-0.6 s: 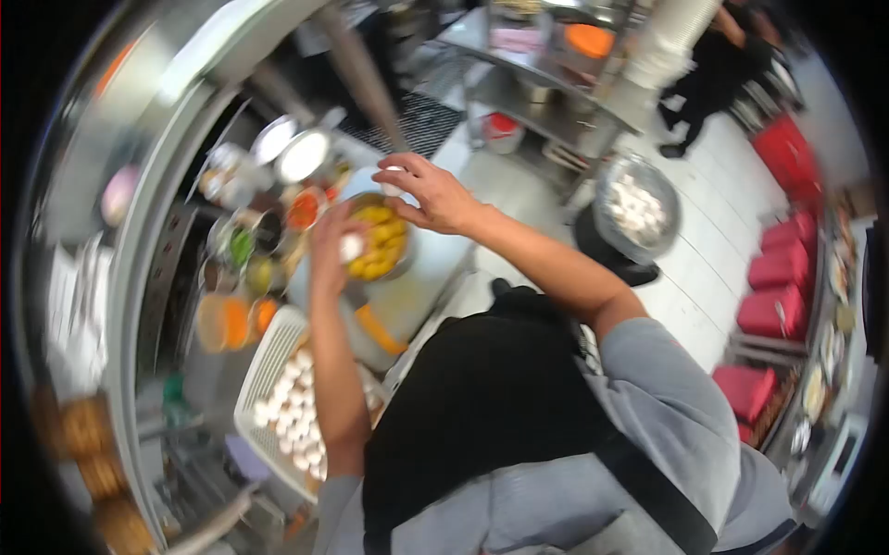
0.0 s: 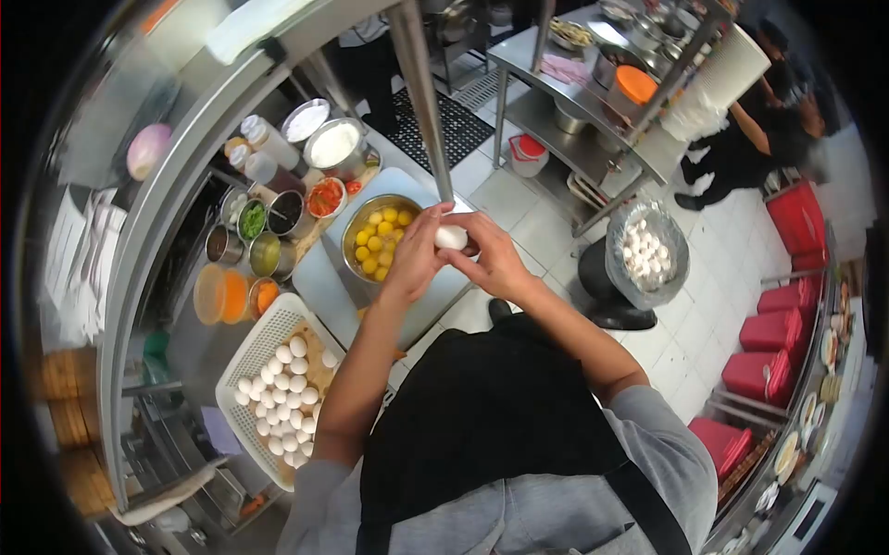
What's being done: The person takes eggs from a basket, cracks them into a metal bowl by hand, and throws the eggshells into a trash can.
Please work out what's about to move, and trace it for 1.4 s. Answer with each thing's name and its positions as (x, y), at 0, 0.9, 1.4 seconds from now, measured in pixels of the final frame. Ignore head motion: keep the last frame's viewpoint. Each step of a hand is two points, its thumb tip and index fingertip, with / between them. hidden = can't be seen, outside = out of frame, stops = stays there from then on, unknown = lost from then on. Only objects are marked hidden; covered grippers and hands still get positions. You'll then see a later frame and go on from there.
white egg: (450, 237) (459, 223) (387, 419)
left hand: (435, 205)/(453, 202) (424, 242)/(413, 217) (391, 435)/(374, 417)
right hand: (452, 250)/(450, 215) (462, 197)/(447, 212) (370, 404)/(381, 399)

